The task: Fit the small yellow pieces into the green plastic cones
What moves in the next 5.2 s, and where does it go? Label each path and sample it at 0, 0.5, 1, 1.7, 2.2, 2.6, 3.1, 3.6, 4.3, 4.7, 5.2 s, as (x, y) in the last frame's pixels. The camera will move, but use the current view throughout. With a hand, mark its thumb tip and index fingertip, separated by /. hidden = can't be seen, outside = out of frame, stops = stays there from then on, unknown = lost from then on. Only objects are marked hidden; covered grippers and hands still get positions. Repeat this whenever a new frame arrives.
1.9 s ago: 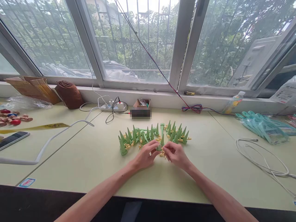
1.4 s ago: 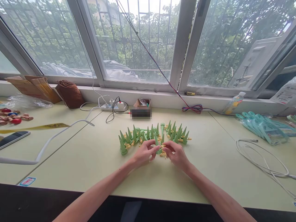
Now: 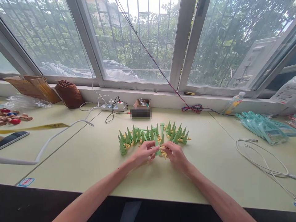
left hand: (160, 147)/(157, 152) (162, 150)/(158, 153) (161, 146)/(154, 151) (160, 147)/(157, 151) (163, 152)/(161, 154) (163, 152)/(159, 155) (160, 146)/(153, 152) (162, 151)/(154, 154) (159, 144)/(158, 142) (159, 142)/(156, 147) (160, 147)/(155, 147)
right hand: (164, 148)/(162, 151) (163, 148)/(167, 156) (162, 148)/(162, 148) (162, 150)/(163, 152) (164, 148)/(171, 155) (163, 147)/(170, 155) (162, 149)/(160, 148) (163, 150)/(163, 154) (165, 145)/(164, 149) (164, 147)/(163, 151) (165, 148)/(164, 152)

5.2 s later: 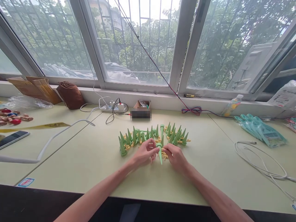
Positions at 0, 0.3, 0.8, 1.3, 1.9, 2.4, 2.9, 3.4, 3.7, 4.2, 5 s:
left hand: (160, 148)/(155, 148) (161, 151)/(155, 148) (161, 151)/(156, 147) (162, 152)/(160, 145) (160, 151)/(160, 144) (161, 151)/(160, 144) (161, 152)/(158, 149) (161, 152)/(157, 150) stops

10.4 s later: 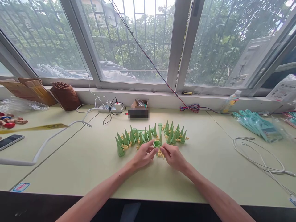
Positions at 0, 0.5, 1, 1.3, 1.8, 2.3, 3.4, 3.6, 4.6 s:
left hand: (158, 148)/(157, 150) (159, 148)/(157, 150) (158, 147)/(156, 151) (158, 147)/(156, 151) (157, 147)/(156, 151) (157, 147)/(155, 152) (155, 145)/(156, 155) stops

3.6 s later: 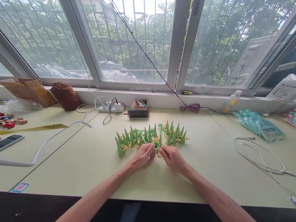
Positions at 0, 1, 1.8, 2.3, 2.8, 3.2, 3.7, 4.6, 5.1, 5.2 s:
left hand: (155, 145)/(154, 156) (155, 145)/(154, 155) (156, 147)/(155, 155) (157, 147)/(157, 154) (157, 151)/(160, 151) (155, 153)/(161, 151) stops

